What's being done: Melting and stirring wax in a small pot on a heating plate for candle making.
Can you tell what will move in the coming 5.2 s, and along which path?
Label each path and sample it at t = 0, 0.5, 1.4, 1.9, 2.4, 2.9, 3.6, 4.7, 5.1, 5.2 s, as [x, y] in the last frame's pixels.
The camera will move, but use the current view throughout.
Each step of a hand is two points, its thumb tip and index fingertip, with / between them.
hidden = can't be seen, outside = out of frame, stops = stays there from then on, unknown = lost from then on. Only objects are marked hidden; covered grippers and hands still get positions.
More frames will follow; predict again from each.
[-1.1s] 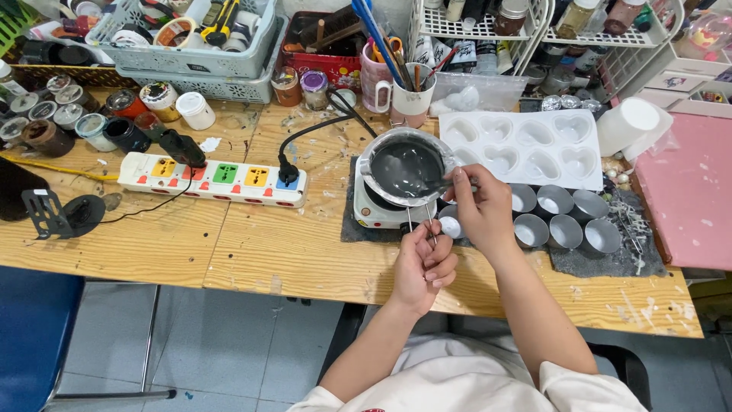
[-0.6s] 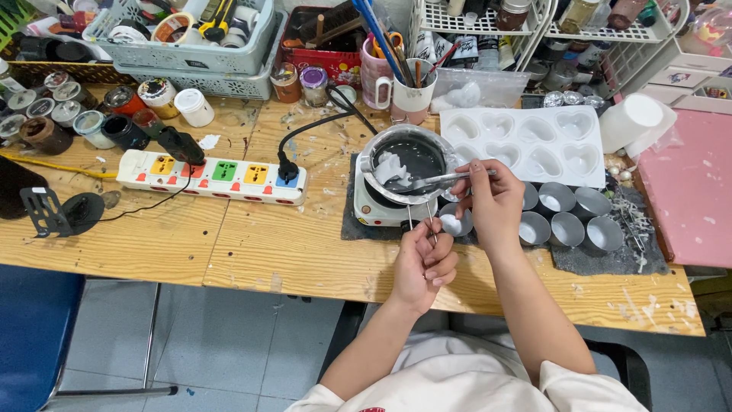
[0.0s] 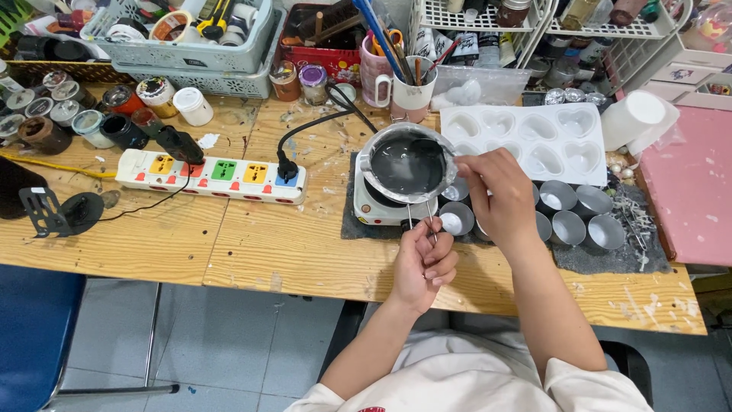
metal spoon: [448, 158] [444, 180] [452, 164] [454, 170] [454, 170] [451, 161] [442, 171] [448, 174] [450, 165] [452, 162]
left hand: [420, 222]/[435, 233] [421, 222]/[435, 233] [421, 222]/[435, 234] [423, 222]/[436, 234] [422, 222]/[436, 234] [422, 222]/[436, 234] [422, 222]/[436, 234] [418, 220]/[425, 235] [409, 220]/[413, 236] [407, 220]/[411, 236]
right hand: [463, 166]/[460, 160] [461, 166]/[450, 176] [493, 138]/[478, 152] [490, 142]/[474, 157] [490, 141]/[475, 156] [495, 141]/[479, 153] [462, 158]/[450, 165] [468, 160]/[455, 169] [483, 150]/[466, 160] [487, 149]/[471, 158]

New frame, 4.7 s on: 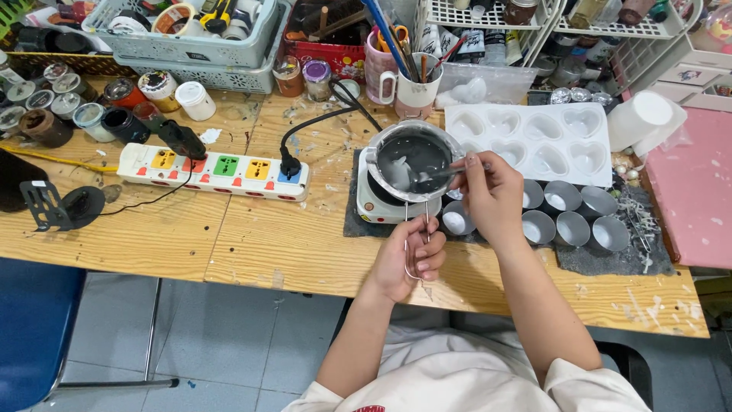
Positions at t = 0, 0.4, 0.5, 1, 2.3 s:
metal spoon: [451, 172] [452, 162] [454, 160] [461, 149] [452, 165]
left hand: [420, 218]/[426, 233] [411, 218]/[415, 234] stops
right hand: [470, 157]/[457, 167] [486, 148]/[469, 158] [490, 147]/[474, 156] [477, 162]/[473, 159] [466, 177]/[466, 174]

